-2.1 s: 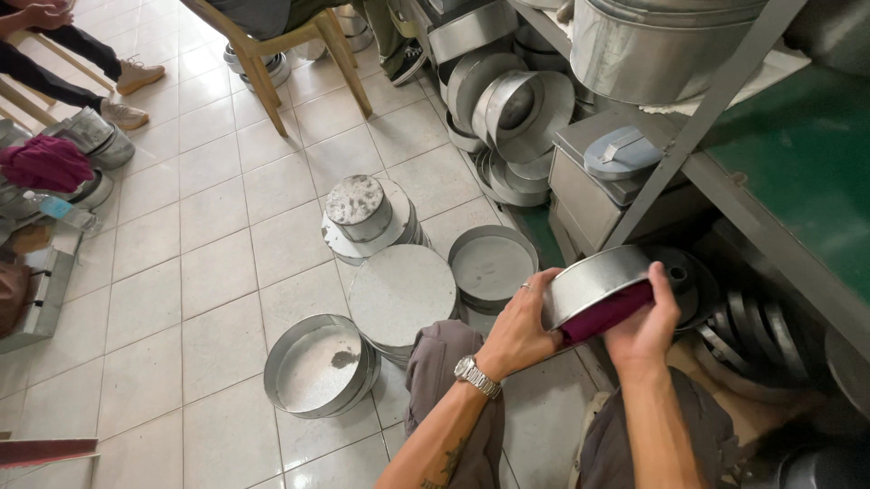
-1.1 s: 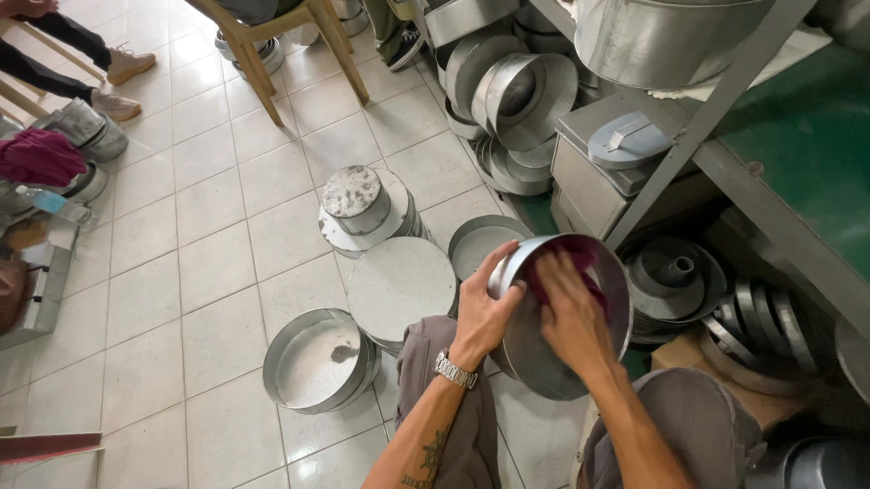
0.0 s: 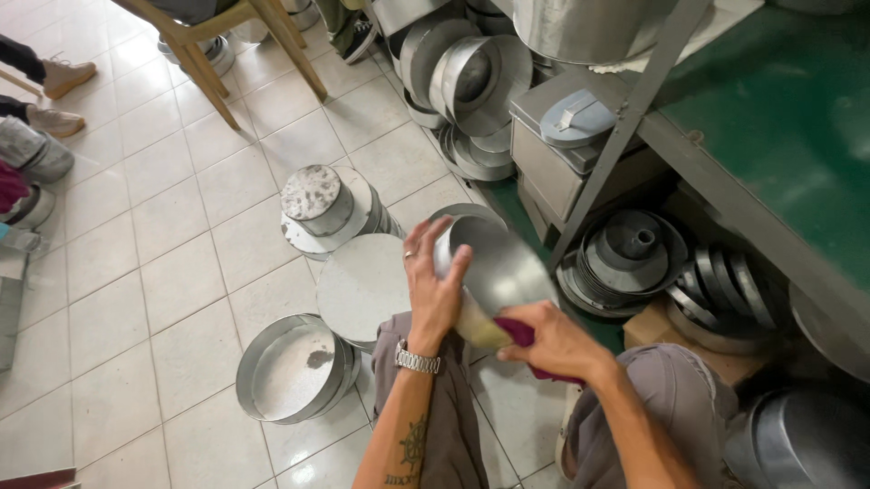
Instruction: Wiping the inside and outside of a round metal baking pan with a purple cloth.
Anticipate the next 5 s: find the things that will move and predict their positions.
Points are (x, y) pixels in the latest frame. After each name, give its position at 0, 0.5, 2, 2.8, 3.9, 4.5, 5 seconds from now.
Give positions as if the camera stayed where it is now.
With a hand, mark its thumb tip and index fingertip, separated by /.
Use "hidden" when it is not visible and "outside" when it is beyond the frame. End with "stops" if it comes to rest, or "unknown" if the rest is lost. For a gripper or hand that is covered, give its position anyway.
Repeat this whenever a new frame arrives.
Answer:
round metal baking pan: (495, 281) (523, 301) (501, 273) (503, 296) (505, 308) (536, 288) (513, 302)
purple cloth: (527, 342) (583, 272) (567, 270) (522, 286) (544, 279) (589, 289) (549, 252)
left hand: (469, 248)/(452, 218) (501, 268)/(480, 288) (487, 261)/(481, 278) (494, 265)/(504, 272) (489, 262)/(488, 287) (482, 294)/(500, 292) (499, 278)/(499, 306)
right hand: (505, 359)/(498, 339) (571, 270)/(576, 243) (585, 259)/(598, 253) (495, 313)/(489, 295) (540, 298)/(531, 260) (618, 245)/(607, 253) (554, 279)/(533, 252)

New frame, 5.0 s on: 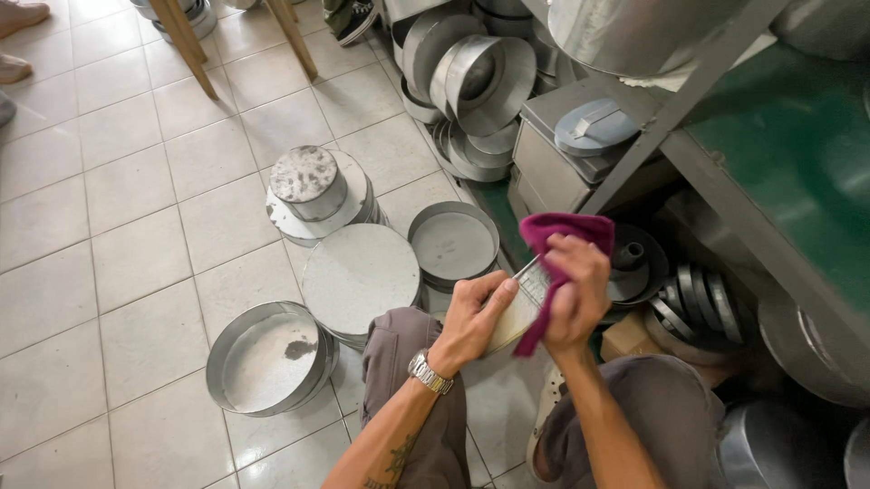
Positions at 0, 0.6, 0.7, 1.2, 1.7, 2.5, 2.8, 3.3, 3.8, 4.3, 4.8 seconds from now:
round metal baking pan: (522, 304) (519, 309) (525, 301) (549, 287) (543, 295) (488, 251) (477, 243) (479, 253) (519, 297) (514, 321) (565, 294)
purple cloth: (563, 258) (562, 252) (566, 246) (599, 272) (579, 268) (501, 283) (481, 287) (520, 275) (545, 271) (549, 269) (568, 317)
left hand: (511, 280)/(507, 308) (514, 272)/(499, 296) (521, 271)/(506, 297) (521, 277)/(505, 304) (517, 285)/(495, 318) (462, 252)/(472, 270) (429, 252)/(439, 271) (423, 246)/(435, 255) (501, 272)/(505, 293) (509, 285)/(525, 288) (536, 293)/(530, 318)
right hand: (568, 284)/(546, 257) (543, 296)/(525, 275) (559, 286)/(536, 260) (631, 258)/(616, 254) (610, 258)/(590, 240) (503, 333)/(487, 320) (505, 319)/(486, 313) (539, 282)/(524, 283) (580, 259)/(549, 238) (546, 304)/(528, 277) (591, 265)/(564, 249)

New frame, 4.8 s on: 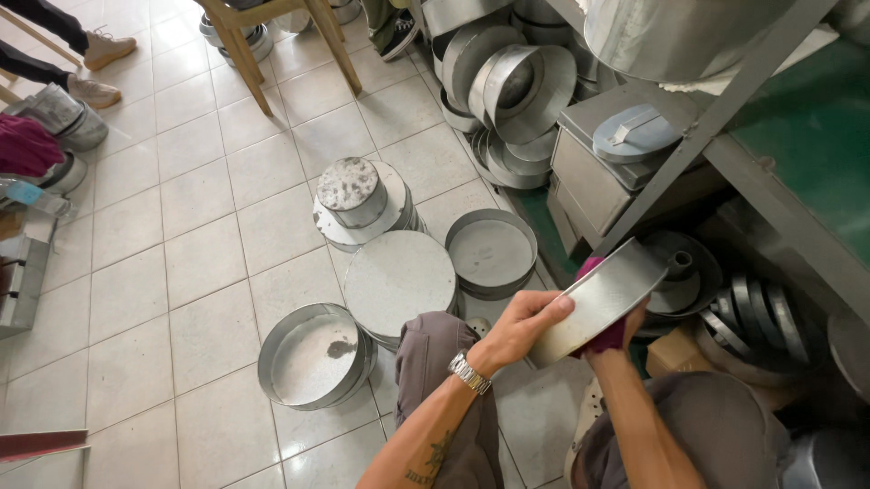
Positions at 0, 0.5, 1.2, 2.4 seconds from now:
round metal baking pan: (598, 302) (579, 302) (595, 283) (582, 293)
purple cloth: (604, 326) (623, 295) (599, 325) (561, 357)
left hand: (569, 300)/(561, 325) (528, 271)/(532, 300) (540, 287)/(521, 319) (576, 306)/(559, 253)
right hand: (628, 273)/(601, 257) (665, 272)/(658, 251) (615, 292)/(606, 270) (544, 337)/(544, 299)

